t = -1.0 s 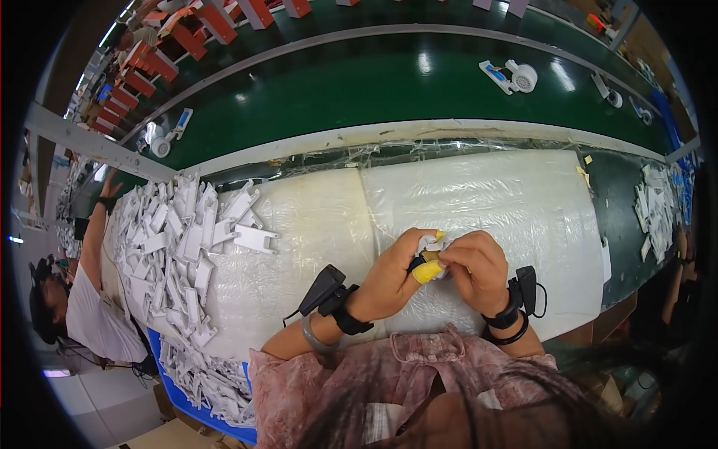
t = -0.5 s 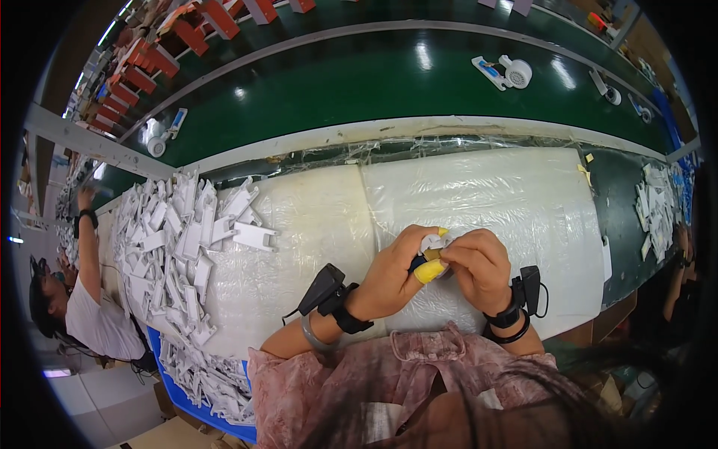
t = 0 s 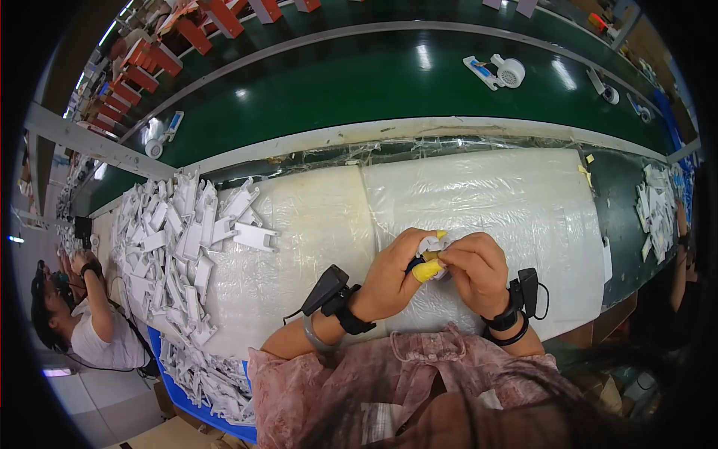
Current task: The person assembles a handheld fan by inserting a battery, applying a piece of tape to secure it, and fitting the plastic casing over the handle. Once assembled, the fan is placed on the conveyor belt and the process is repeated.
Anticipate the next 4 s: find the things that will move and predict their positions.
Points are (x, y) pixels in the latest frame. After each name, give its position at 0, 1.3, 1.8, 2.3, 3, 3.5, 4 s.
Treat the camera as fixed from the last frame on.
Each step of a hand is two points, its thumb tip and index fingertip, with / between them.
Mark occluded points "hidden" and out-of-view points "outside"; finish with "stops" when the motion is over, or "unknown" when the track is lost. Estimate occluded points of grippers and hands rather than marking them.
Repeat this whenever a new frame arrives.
left hand: (430, 265)/(435, 233) (431, 267)/(440, 239) (430, 267)/(438, 242) (435, 261)/(441, 246) (432, 262)/(437, 249) (440, 283)/(441, 239) (442, 288)/(436, 234)
right hand: (448, 260)/(446, 254) (444, 262)/(446, 258) (444, 262)/(442, 260) (443, 261)/(442, 259) (443, 261)/(441, 256) (447, 269)/(445, 263) (441, 276)/(440, 266)

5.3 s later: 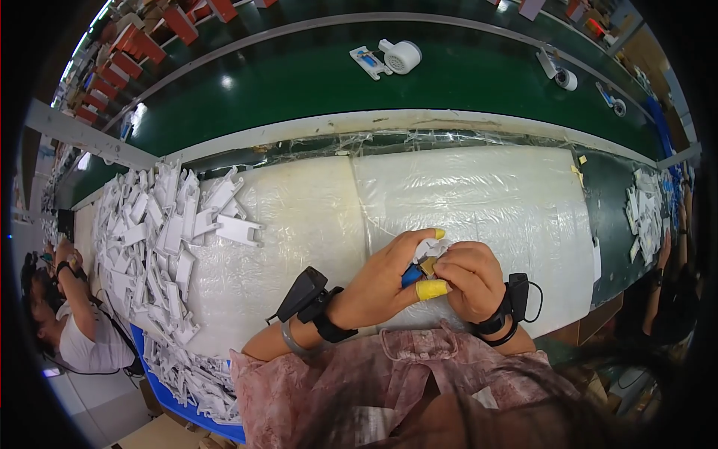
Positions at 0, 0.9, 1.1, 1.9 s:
left hand: (440, 290)/(438, 232) (433, 277)/(438, 230) (432, 274)/(437, 232) (424, 275)/(434, 241)

